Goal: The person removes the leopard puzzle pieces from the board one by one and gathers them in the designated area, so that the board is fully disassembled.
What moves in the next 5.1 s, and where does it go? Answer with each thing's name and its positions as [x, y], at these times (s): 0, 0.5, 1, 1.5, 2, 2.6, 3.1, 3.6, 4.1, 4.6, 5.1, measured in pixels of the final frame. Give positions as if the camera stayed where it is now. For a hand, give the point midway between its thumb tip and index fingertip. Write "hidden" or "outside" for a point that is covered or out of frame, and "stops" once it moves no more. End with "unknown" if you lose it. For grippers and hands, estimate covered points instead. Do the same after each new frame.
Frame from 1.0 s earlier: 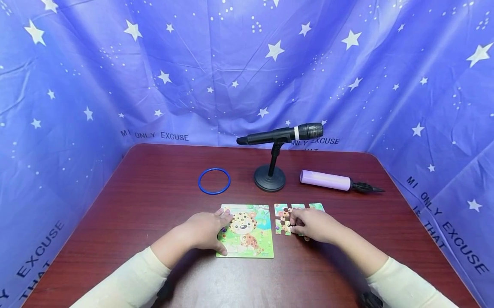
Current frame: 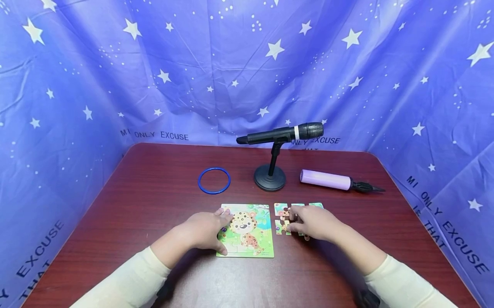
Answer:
green corner puzzle piece with orange spots: [264, 246] [264, 246] [264, 246] [264, 245] [261, 242] [287, 228] [317, 242] [326, 246] stops
right hand: [293, 226] [274, 208] [259, 240] [265, 243] [264, 234] [291, 221] [320, 232] [332, 240] [335, 247] [335, 244] [310, 223]

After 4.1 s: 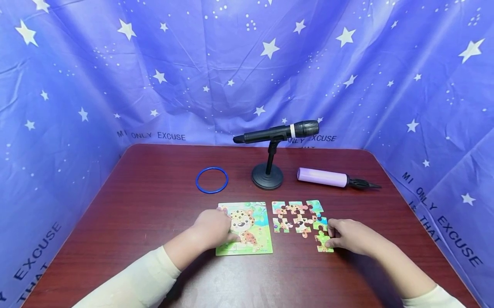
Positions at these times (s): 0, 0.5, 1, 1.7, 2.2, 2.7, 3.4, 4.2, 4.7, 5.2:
leopard body puzzle piece: [246, 243] [246, 243] [246, 243] [246, 243] [245, 244] [245, 243] [250, 236] [296, 239] [302, 244] [307, 246]
right hand: [332, 244] [332, 241] [307, 221] [253, 243] [252, 247] [251, 243] [260, 231] [304, 232] [310, 238] [315, 245]

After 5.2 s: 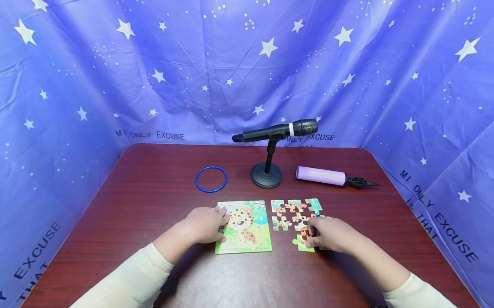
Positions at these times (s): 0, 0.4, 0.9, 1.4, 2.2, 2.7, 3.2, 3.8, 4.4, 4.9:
green corner puzzle piece: [228, 241] [228, 241] [228, 241] [228, 241] [228, 241] [226, 241] [227, 239] [259, 226] [282, 237] [281, 239]
right hand: [314, 243] [314, 241] [316, 243] [298, 210] [231, 240] [227, 236] [228, 233] [262, 215] [285, 228] [287, 237]

